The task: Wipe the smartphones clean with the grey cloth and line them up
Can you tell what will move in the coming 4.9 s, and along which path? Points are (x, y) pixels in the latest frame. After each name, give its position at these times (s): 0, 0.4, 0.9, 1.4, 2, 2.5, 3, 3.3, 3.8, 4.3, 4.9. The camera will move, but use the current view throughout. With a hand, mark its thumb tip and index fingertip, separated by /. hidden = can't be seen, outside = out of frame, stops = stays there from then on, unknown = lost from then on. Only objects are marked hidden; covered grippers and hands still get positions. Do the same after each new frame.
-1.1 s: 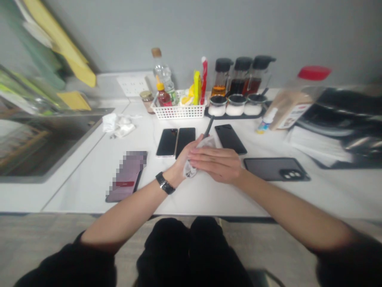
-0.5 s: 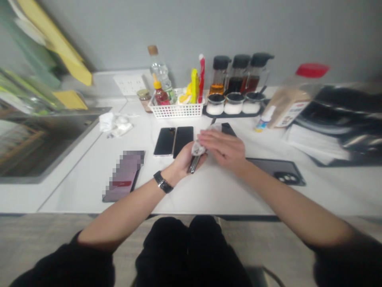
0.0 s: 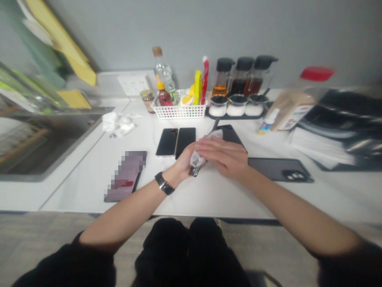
grey cloth: (202, 151) (196, 159) (245, 122) (214, 132) (217, 132) (220, 124) (219, 124) (197, 149) (209, 135) (212, 137) (215, 141)
grey-backed smartphone with white label: hidden hidden (215, 145) (207, 141) (209, 143) (212, 149) (213, 154) (208, 152) (207, 155) (210, 161) (213, 164)
right hand: (208, 156)/(195, 155) (200, 170)/(188, 170) (261, 117)/(247, 108) (223, 140)/(218, 123) (222, 139)/(217, 123) (224, 127)/(220, 119) (222, 129)/(214, 121) (203, 157)/(193, 154) (214, 136)/(209, 137) (211, 142)/(210, 145) (212, 147)/(211, 149)

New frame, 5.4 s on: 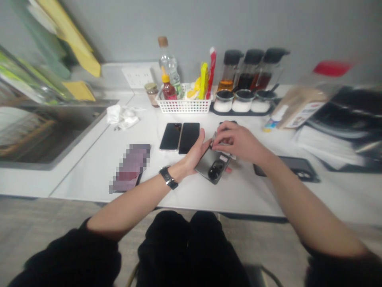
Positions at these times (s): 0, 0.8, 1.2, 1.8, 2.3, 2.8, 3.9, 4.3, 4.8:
grey cloth: (215, 143) (199, 169) (203, 162) (213, 139) (204, 164) (205, 163) (218, 147) (203, 163) (208, 160)
grey-backed smartphone with white label: (214, 162) (219, 149) (217, 151) (214, 157) (217, 152) (219, 156) (216, 159) (219, 155) (220, 157)
left hand: (202, 128)/(228, 139) (199, 128)/(219, 134) (200, 129)/(220, 135) (202, 129)/(225, 138) (203, 128)/(227, 135) (207, 128)/(229, 138) (209, 129)/(231, 141) (210, 129)/(232, 140) (207, 129)/(228, 141)
right hand: (213, 148)/(214, 148) (199, 169)/(200, 172) (202, 159)/(203, 163) (210, 143)/(211, 147) (205, 169)/(204, 172) (206, 171)/(204, 172) (214, 154)/(214, 157) (204, 171)/(203, 173) (205, 165)/(205, 168)

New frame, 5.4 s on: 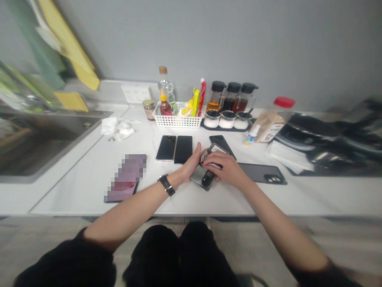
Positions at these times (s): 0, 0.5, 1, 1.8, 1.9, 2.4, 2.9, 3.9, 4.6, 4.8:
grey cloth: (204, 158) (203, 166) (214, 161) (205, 183) stops
grey-backed smartphone with white label: (208, 168) (210, 166) (208, 165) (237, 155) (260, 178) (285, 193) (297, 194) (209, 147) (207, 149) (198, 139)
dark translucent phone case: (263, 174) (263, 174) (263, 174) (263, 174) (263, 174) (263, 174) (255, 175) (218, 146) hidden hidden
left hand: (202, 140)/(218, 155) (202, 141)/(221, 151) (201, 140)/(221, 151) (234, 166)/(242, 151) (253, 193)/(265, 173) (271, 164)/(267, 166) (260, 166)/(263, 169) (209, 142)/(204, 137) (204, 137)/(205, 138) (191, 130)/(193, 131)
right hand: (206, 162)/(205, 163) (203, 172)/(202, 174) (216, 172)/(212, 173) (270, 170)/(238, 176) (278, 171)/(245, 180) (294, 199)/(283, 194) (308, 210)/(295, 198) (213, 149)/(216, 138) (213, 132)/(213, 143) (207, 135)/(204, 149)

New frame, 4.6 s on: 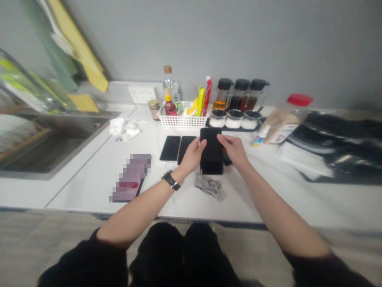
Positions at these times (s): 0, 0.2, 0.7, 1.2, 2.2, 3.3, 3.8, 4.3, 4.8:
grey cloth: (208, 186) (208, 186) (208, 186) (208, 186) (219, 147) (207, 166) (202, 171) (207, 169) (204, 172)
grey-backed smartphone with white label: (211, 151) (202, 141) (201, 135) (196, 139) (211, 156) (215, 157) (209, 151) stops
left hand: (208, 139)/(210, 140) (195, 131)/(197, 132) (206, 137)/(194, 126) (180, 129)/(205, 127) (206, 138)/(221, 149) (208, 141)/(215, 151) (204, 138)/(215, 144) stops
right hand: (217, 133)/(218, 145) (211, 137)/(208, 151) (204, 150)/(206, 146) (208, 162)/(211, 156) (213, 149)/(212, 150) (206, 169)/(201, 172) (204, 172)/(198, 174) (208, 170)/(203, 171) (207, 172)/(202, 172)

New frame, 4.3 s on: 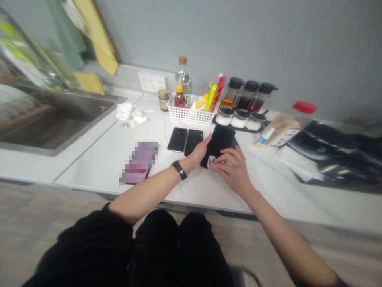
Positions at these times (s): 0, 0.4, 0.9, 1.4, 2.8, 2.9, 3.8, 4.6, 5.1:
grey cloth: (212, 163) (209, 164) (207, 162) (212, 162) (252, 177) (252, 177) (252, 177) (252, 177) (254, 165)
black smartphone: (239, 144) (239, 144) (239, 144) (239, 144) (239, 144) (239, 144) (234, 145) (229, 135) (230, 139)
left hand: (212, 134)/(222, 140) (213, 134)/(222, 141) (214, 135)/(220, 143) (208, 132)/(223, 138) (215, 163)/(211, 137) (215, 163)/(212, 139) (214, 159)/(213, 136) (206, 127)/(223, 132) (207, 127)/(226, 132)
right hand: (214, 163)/(209, 163) (213, 164)/(208, 164) (210, 162)/(206, 163) (214, 165)/(210, 165) (219, 142)/(218, 136) (219, 143)/(216, 137) (225, 149)/(238, 142) (210, 147)/(218, 134) (249, 159)/(247, 153)

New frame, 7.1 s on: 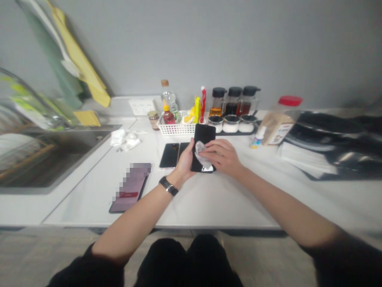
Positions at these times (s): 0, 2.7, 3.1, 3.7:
grey cloth: (202, 155) (216, 142) (204, 155) (213, 142)
right hand: (206, 154)/(198, 156) (216, 142)/(209, 142) (205, 155)/(198, 156) (214, 144)/(205, 145)

